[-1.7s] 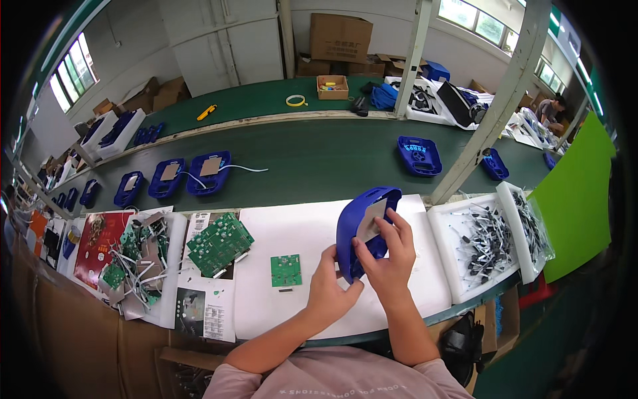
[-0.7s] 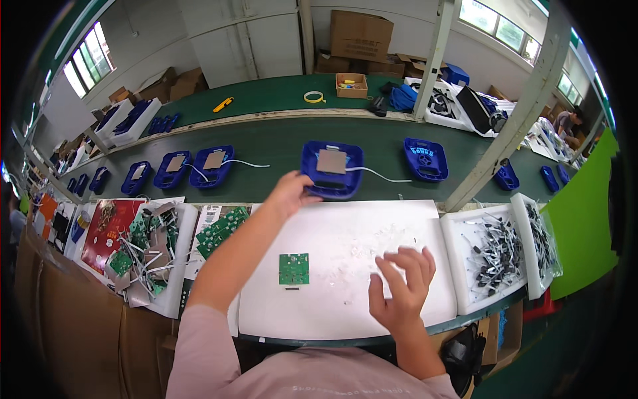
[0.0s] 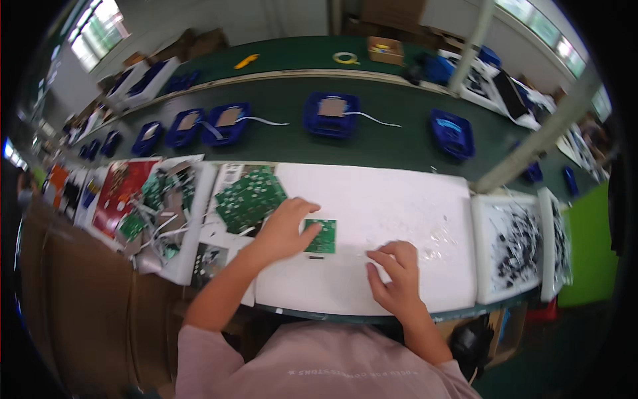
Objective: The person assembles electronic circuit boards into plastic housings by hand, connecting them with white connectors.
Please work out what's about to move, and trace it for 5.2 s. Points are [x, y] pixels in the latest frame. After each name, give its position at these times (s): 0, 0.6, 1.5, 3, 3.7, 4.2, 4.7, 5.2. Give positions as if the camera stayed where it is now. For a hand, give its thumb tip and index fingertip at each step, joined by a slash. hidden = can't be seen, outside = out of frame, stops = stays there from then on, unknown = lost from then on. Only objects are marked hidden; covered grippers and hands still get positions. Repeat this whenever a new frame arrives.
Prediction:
green circuit board with tan back: [320, 236] [327, 233] [346, 221] [346, 228] [344, 230] [331, 212] [335, 209] [330, 201]
white connector cable with black piece: hidden [496, 221] [358, 206] [383, 230] [378, 231] [339, 194] [338, 186] [318, 181]
left hand: [316, 223]/[314, 206] [336, 243]/[329, 213] [355, 226]/[349, 212] [356, 224]/[346, 215] [357, 228]/[344, 218] [335, 199]/[324, 199] [332, 203]/[324, 198] [325, 199]/[321, 192]
right hand: [374, 266]/[374, 256] [494, 222]/[496, 217] [361, 211]/[364, 208] [371, 226]/[373, 228] [368, 230]/[370, 229] [355, 240]/[358, 235] [356, 232]/[358, 228] [352, 227]/[349, 229]

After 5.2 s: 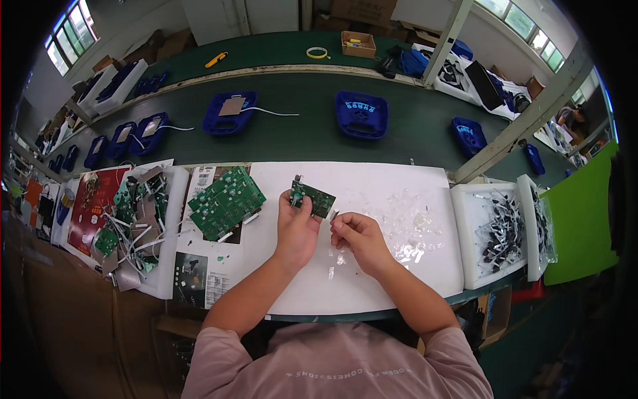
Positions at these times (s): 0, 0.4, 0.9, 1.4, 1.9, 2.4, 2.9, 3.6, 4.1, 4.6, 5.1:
blue plastic housing: [361, 115] [361, 115] [361, 115] [361, 115] [361, 115] [361, 115] [315, 114] [380, 184] [381, 191] stops
green circuit board with tan back: [312, 199] [319, 203] [319, 204] [321, 206] [326, 204] [376, 226] [416, 183] [392, 185] [380, 184] [372, 184] [370, 181]
white connector cable with black piece: [298, 179] [300, 184] [305, 188] [322, 193] [349, 194] [361, 187] [375, 179] hidden hidden hidden hidden
left hand: [307, 197]/[301, 190] [312, 204]/[299, 196] [313, 203]/[300, 195] [316, 207]/[299, 198] [322, 201]/[309, 187] [365, 230]/[370, 192] [292, 115]/[282, 115] [359, 228]/[337, 199] [360, 236]/[342, 205] [357, 239]/[341, 203] [351, 236]/[339, 199]
right hand: [336, 224]/[332, 226] [343, 220]/[341, 227] [342, 225]/[339, 229] [368, 217]/[370, 220] [404, 216]/[407, 213] [372, 207]/[352, 217] [415, 195]/[391, 168] [360, 207]/[384, 206] [364, 207]/[378, 194] [365, 206]/[369, 184] [363, 202]/[367, 179]

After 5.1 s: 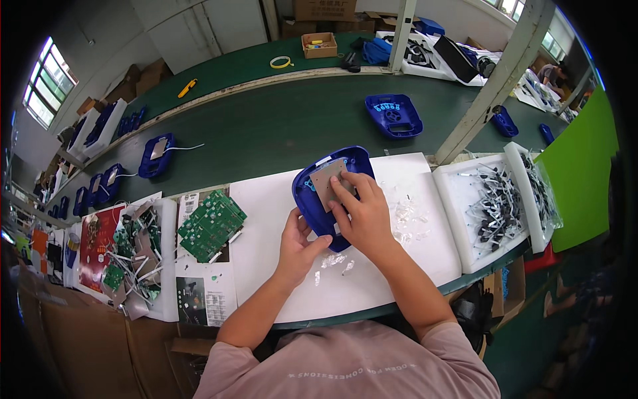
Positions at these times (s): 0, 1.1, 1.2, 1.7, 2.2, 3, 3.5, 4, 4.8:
blue plastic housing: [332, 196] [286, 128] stops
green circuit board with tan back: [330, 184] [283, 120] stops
green circuit board with tan back: hidden [231, 206] [231, 206] [224, 223] [315, 235] [327, 231] [380, 253] [374, 221] [329, 225]
small green circuit board: hidden hidden hidden [204, 214] [287, 242] [299, 246] [345, 251] [344, 230] [307, 233]
white connector cable with black piece: hidden hidden hidden hidden hidden [407, 168] [404, 189] [394, 207] [343, 213]
bunch of black and white connector cables: hidden hidden hidden hidden [489, 199] [387, 210] [385, 214] stops
left hand: [329, 239]/[313, 205] [243, 187]/[235, 176] [231, 201]/[220, 189] [210, 230]/[204, 220] [295, 235]/[293, 225] [313, 228]/[313, 220] [374, 247]/[387, 219] [359, 223]/[357, 210] [321, 225]/[314, 214]
right hand: [335, 204]/[334, 181] [391, 261]/[391, 247] [392, 261]/[392, 248] [490, 201]/[490, 198] [486, 174]/[489, 166] [408, 162]/[405, 167] [421, 164]/[416, 165] [395, 214]/[396, 210] [341, 215]/[344, 212]

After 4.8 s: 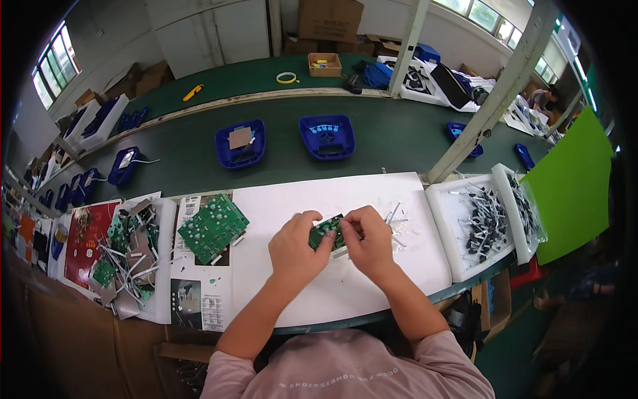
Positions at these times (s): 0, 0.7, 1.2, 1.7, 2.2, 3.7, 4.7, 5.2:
green circuit board with tan back: [333, 232] [314, 246] [316, 247] [317, 249] [317, 250] [293, 223] [299, 233] [297, 232]
small green circuit board: [312, 239] [276, 247] [275, 249] [277, 250] [276, 251] [288, 251] hidden hidden
white connector cable with black piece: [347, 221] [347, 236] [348, 238] [346, 238] [345, 242] [284, 202] [284, 219] [289, 217]
left hand: [326, 232]/[320, 222] [318, 240]/[314, 229] [321, 241]/[314, 229] [322, 243]/[315, 231] [322, 245]/[315, 236] [277, 205]/[281, 217] [286, 232]/[283, 231] [287, 228]/[278, 227]
right hand: [345, 224]/[348, 220] [338, 237]/[340, 236] [338, 239]/[341, 237] [338, 239]/[338, 239] [335, 242]/[336, 241] [319, 255]/[321, 252] [328, 237]/[325, 244] [330, 237]/[329, 242]

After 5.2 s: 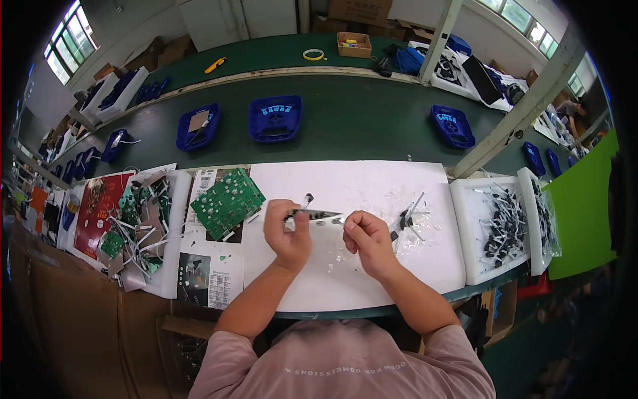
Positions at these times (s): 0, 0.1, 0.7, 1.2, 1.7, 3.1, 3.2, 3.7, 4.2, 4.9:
blue plastic housing: [275, 119] [275, 119] [275, 119] [257, 120] [278, 115] [264, 154] [261, 156] [258, 151] [270, 159] [302, 174]
green circuit board with tan back: [315, 214] [314, 207] [358, 235] [409, 186] [445, 185] hidden hidden hidden [328, 144] [289, 158]
white connector cable with black piece: [308, 199] [313, 191] [374, 233] hidden hidden hidden hidden hidden [339, 132] hidden
left hand: [305, 209]/[296, 208] [301, 200]/[290, 201] [337, 220]/[323, 190] [248, 118]/[227, 112] [264, 134]/[267, 128] [283, 192]/[271, 159] [281, 193]/[269, 160] [272, 190]/[259, 159] [295, 198]/[280, 166] [330, 217]/[319, 187]
right hand: [349, 222]/[348, 228] [365, 214]/[362, 220] [368, 203]/[371, 198] [390, 188]/[385, 190] [412, 189]/[388, 183] [335, 185]/[344, 159] [336, 187]/[342, 157] [335, 162]/[360, 165] [368, 173]/[373, 159] [330, 190]/[338, 164]

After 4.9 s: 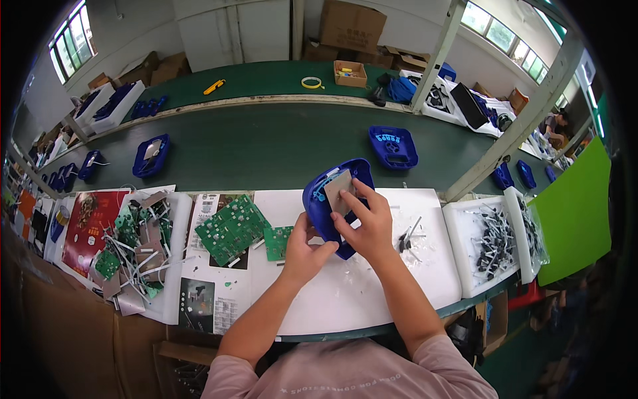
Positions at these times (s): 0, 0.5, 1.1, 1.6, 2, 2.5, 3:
blue plastic housing: [337, 204] [350, 202] [376, 209] [310, 150] [346, 157] stops
green circuit board with tan back: [340, 192] [352, 191] [378, 199] [305, 143] [343, 151] stops
white connector cable with black piece: hidden hidden hidden [326, 139] [353, 142] stops
left hand: [335, 243]/[324, 215] [336, 247]/[324, 207] [338, 247]/[328, 209] [279, 153]/[278, 151] [367, 231]/[367, 225] [394, 255]/[394, 245] [398, 230]/[403, 217]
right hand: [335, 217]/[344, 193] [335, 214]/[339, 193] [344, 210]/[343, 196] [413, 231]/[416, 224] [415, 230]/[411, 226] [427, 237]/[422, 235] [459, 231]/[454, 223]

